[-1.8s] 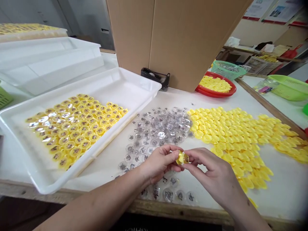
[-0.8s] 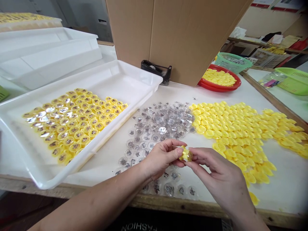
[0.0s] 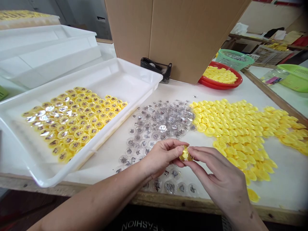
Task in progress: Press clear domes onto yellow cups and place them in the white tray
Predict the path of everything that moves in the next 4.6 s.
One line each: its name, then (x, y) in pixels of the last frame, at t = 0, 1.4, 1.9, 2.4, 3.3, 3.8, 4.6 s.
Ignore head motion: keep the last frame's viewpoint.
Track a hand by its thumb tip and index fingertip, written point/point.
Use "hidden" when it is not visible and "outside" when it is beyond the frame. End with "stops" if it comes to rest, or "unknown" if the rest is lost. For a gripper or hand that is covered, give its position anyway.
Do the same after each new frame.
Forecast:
yellow plastic cup: (185, 154) (146, 99) hidden hidden hidden hidden hidden
clear printed dome: (187, 154) (146, 97) hidden hidden hidden hidden hidden
left hand: (188, 148)/(189, 147) (145, 102)/(142, 97) (106, 91)/(103, 92) (108, 83)/(105, 81) (174, 158)/(178, 153) (182, 163)/(185, 157) (175, 160)/(178, 155)

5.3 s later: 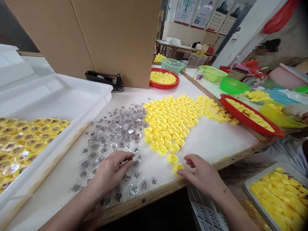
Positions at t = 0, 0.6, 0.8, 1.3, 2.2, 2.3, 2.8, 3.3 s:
yellow plastic cup: (179, 169) (132, 162) (121, 151) (126, 151) (130, 154) (130, 154) (130, 155) (131, 160)
clear printed dome: hidden hidden hidden (138, 155) (124, 155) (123, 157) (125, 157) (125, 161)
left hand: (131, 161)/(135, 157) (127, 158)/(136, 153) (118, 148)/(123, 146) (120, 149)/(126, 146) (124, 159)/(131, 145) (123, 158)/(131, 146) (122, 157)/(130, 154) (122, 161)/(130, 158)
right hand: (181, 167)/(184, 161) (134, 166)/(127, 157) (141, 158)/(136, 151) (142, 155)/(139, 157) (129, 158)/(123, 152) (129, 158)/(121, 153) (128, 159)/(118, 155) (127, 164)/(119, 158)

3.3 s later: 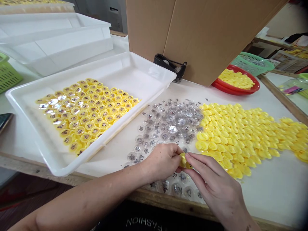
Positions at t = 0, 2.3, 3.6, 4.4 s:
yellow plastic cup: hidden hidden (174, 135) (183, 150)
left hand: (180, 159)/(187, 160) (116, 82)/(113, 82) (172, 131)/(176, 130) (183, 144)/(186, 144)
right hand: (191, 167)/(184, 156) (210, 154)/(213, 145) (189, 150)/(187, 145) (193, 151)/(188, 148)

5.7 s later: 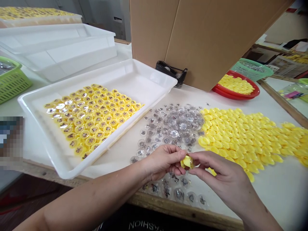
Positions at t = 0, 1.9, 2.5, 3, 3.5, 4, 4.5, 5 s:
yellow plastic cup: (187, 162) (178, 140) (110, 88) hidden hidden hidden hidden hidden
clear printed dome: (190, 163) (178, 138) hidden hidden hidden hidden hidden hidden
yellow plastic cup: hidden hidden hidden (215, 160) (211, 162) (187, 152) (183, 147) (184, 151)
left hand: (191, 153)/(188, 159) (175, 139)/(174, 129) (113, 83)/(111, 83) (119, 69)/(117, 68) (185, 146)/(187, 141) (188, 147)/(193, 148) (180, 143)/(184, 143) (181, 146)/(187, 145)

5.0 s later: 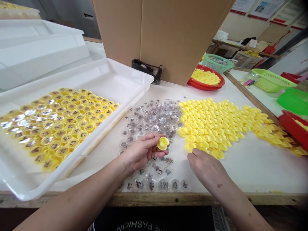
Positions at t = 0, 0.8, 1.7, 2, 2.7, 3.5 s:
yellow plastic cup: (163, 143) (158, 140) (156, 138) (157, 139) (164, 146) (170, 152)
clear printed dome: hidden hidden (171, 154) (177, 148) (167, 146) (173, 152)
left hand: (159, 139)/(165, 137) (157, 138)/(161, 133) (155, 133)/(159, 130) (157, 135)/(160, 131) (166, 140)/(171, 143) (172, 156)/(173, 145)
right hand: (196, 160)/(194, 166) (207, 153)/(203, 155) (173, 158)/(171, 153) (181, 152)/(178, 151) (169, 146)/(165, 141) (174, 157)/(172, 148)

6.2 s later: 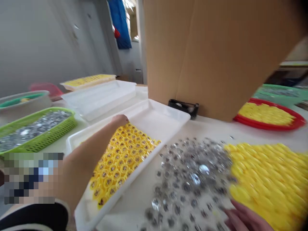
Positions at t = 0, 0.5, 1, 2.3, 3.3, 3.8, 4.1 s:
left hand: (129, 123)/(127, 122) (151, 119)/(150, 114) (204, 216)/(205, 221) outside outside outside outside

